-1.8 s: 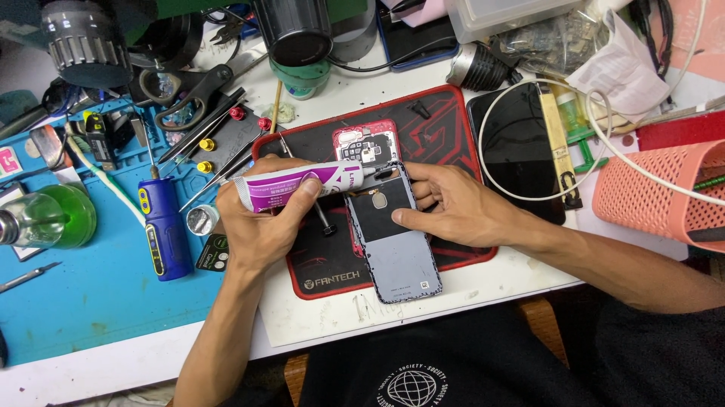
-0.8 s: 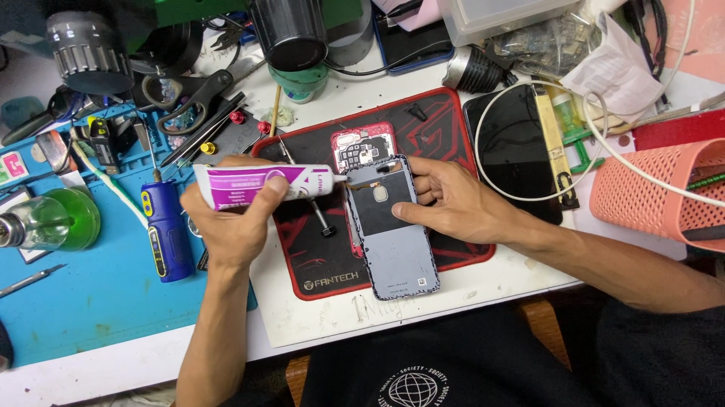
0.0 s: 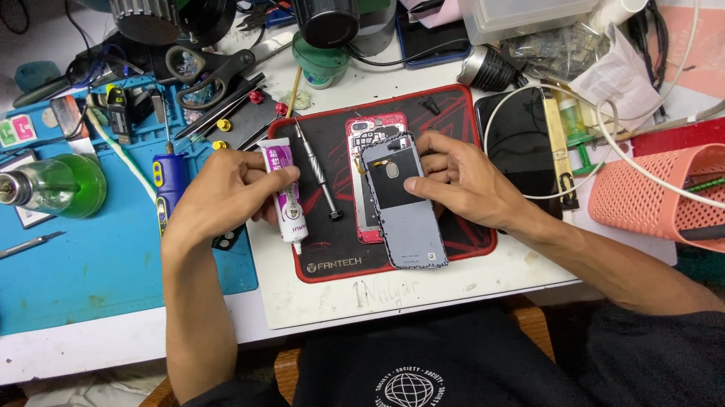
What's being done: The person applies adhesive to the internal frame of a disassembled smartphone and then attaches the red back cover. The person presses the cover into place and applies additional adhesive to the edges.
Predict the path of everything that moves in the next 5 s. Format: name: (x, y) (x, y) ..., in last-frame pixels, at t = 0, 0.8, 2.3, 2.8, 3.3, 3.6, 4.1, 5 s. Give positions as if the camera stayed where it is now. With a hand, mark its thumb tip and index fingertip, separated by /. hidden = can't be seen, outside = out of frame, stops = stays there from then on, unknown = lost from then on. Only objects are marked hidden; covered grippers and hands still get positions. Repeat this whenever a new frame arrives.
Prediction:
white and purple glue tube: (284, 190) (265, 178) stops
red phone back cover: (404, 201) (380, 211) (365, 174) (375, 173) (379, 175) stops
left hand: (291, 177)/(283, 199) (377, 220)/(354, 227) (343, 173)/(324, 113) (356, 170)/(339, 133) (358, 174)/(336, 129) (359, 176)/(344, 136) (362, 173)/(346, 136) (357, 166)/(348, 139)
right hand: (403, 184)/(401, 165) (420, 212)/(379, 171) (410, 169)/(407, 126) (405, 174)/(404, 130) (402, 173)/(398, 131) (402, 172)/(399, 132) (403, 172)/(398, 132) (404, 174)/(384, 138)

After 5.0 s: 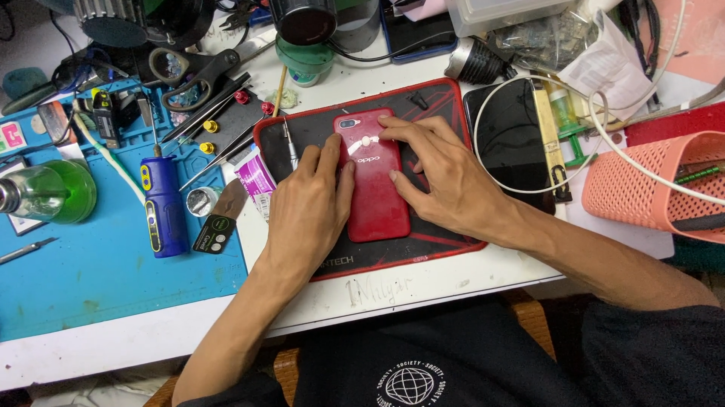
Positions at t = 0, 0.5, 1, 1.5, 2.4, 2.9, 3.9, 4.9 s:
white and purple glue tube: (257, 183) (257, 183) (257, 183) (257, 183) (257, 183) (289, 187) (360, 196) (417, 212)
small black glue cap: (418, 101) (418, 101) (418, 101) (418, 101) (418, 101) (418, 101) (418, 101) (370, 154)
left hand: (349, 164)/(340, 137) (375, 179)/(337, 130) (375, 186)/(364, 148) (355, 182)/(352, 145) (357, 222)/(353, 143) (311, 197)/(310, 153) (366, 207)/(362, 175) (416, 100)/(419, 90)
right hand: (397, 170)/(375, 135) (398, 169)/(398, 112) (392, 171)/(374, 151) (386, 183)/(374, 143) (371, 243)/(376, 136) (369, 235)/(374, 141) (375, 235)/(372, 165) (409, 230)/(390, 202)

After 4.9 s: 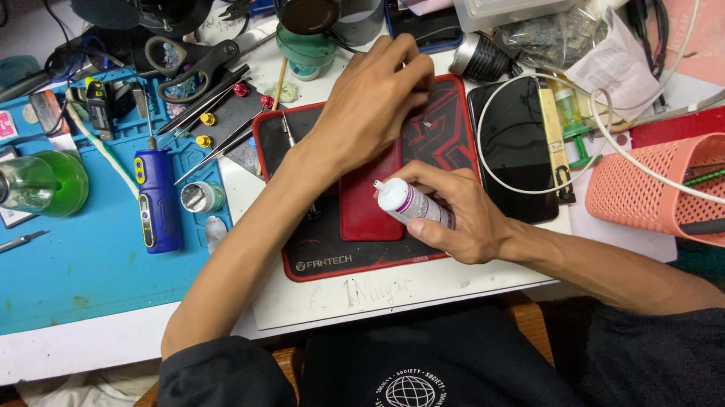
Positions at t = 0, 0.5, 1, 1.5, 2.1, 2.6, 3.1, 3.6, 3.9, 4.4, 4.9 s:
small black glue cap: (369, 147) (336, 183) (349, 192) (343, 192) (343, 192) (338, 192) (335, 196) stops
left hand: (418, 95)/(421, 84) (340, 179)/(335, 174) (348, 199)/(334, 186) (343, 196)/(328, 188) (341, 193)/(328, 186) (331, 186)/(327, 183) (328, 187)/(323, 189) stops

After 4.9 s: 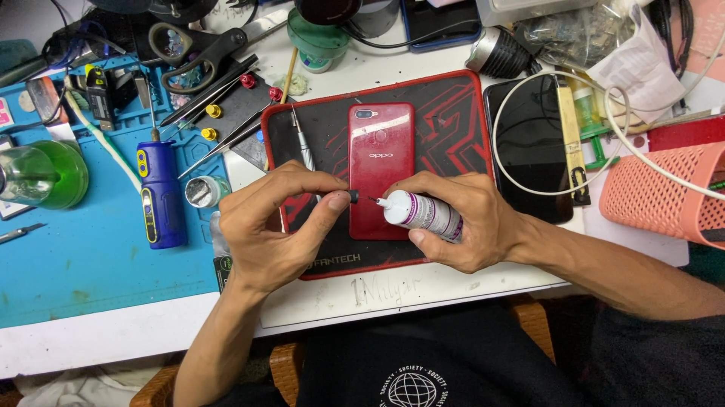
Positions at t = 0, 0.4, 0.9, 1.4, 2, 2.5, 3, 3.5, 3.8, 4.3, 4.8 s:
white and purple glue tube: (425, 215) (425, 216) (424, 215) (417, 216) (417, 215) (415, 207) (404, 191) (412, 207) (407, 194) (382, 138) (384, 74)
small black glue cap: (352, 197) (354, 197) (355, 198) (357, 202) (376, 212) (376, 206) hidden hidden hidden hidden (320, 79)
left hand: (344, 188)/(339, 188) (347, 190)/(342, 189) (348, 188)/(343, 191) (358, 193)/(344, 197) (378, 213)/(381, 206) (375, 202)/(373, 203) (355, 179)/(353, 200) (369, 206)/(364, 221) (358, 190)/(354, 211) (307, 143)/(321, 157) (367, 160)/(349, 159)
right hand: (413, 231)/(395, 198) (413, 231)/(394, 197) (413, 232)/(394, 197) (404, 233)/(388, 196) (391, 224)/(392, 194) (397, 217)/(388, 190) (394, 205)/(395, 170) (400, 233)/(399, 208) (398, 213)/(398, 179) (416, 163)/(438, 98) (415, 170)/(409, 122)

